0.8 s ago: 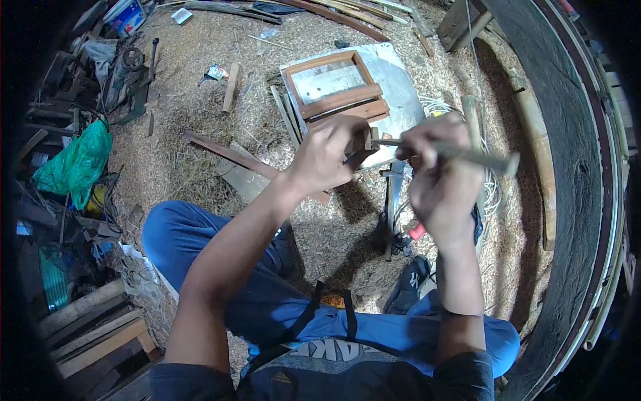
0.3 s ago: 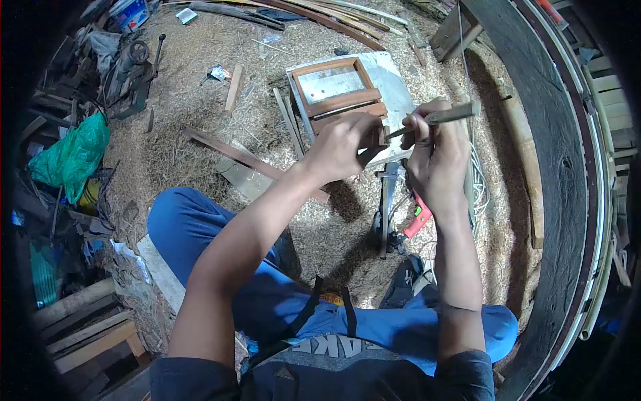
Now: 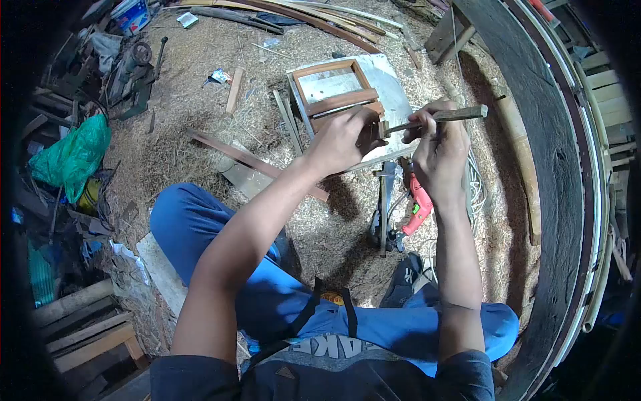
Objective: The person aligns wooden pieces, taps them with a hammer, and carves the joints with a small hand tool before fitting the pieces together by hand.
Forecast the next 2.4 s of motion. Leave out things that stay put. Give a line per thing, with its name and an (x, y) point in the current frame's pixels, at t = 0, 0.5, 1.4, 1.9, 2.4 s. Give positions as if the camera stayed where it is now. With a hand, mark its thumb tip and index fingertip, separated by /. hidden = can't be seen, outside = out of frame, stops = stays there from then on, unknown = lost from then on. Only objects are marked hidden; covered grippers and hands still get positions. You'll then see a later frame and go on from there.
chisel with long handle: (439, 116) (442, 110) (388, 81) (377, 70) (401, 93)
short brown wooden piece: (375, 135) (388, 127) (380, 149) (375, 147) (372, 145)
hammer: (383, 207) (383, 207) (390, 209) (386, 203) (423, 205)
left hand: (377, 137)/(375, 115) (388, 127)/(397, 120) (388, 128)/(392, 123) (380, 124)/(380, 118) (383, 127)/(387, 120)
right hand: (420, 112)/(419, 114) (420, 109)/(420, 111) (390, 197)/(390, 197) (383, 205)/(388, 204) (419, 198)/(412, 193)

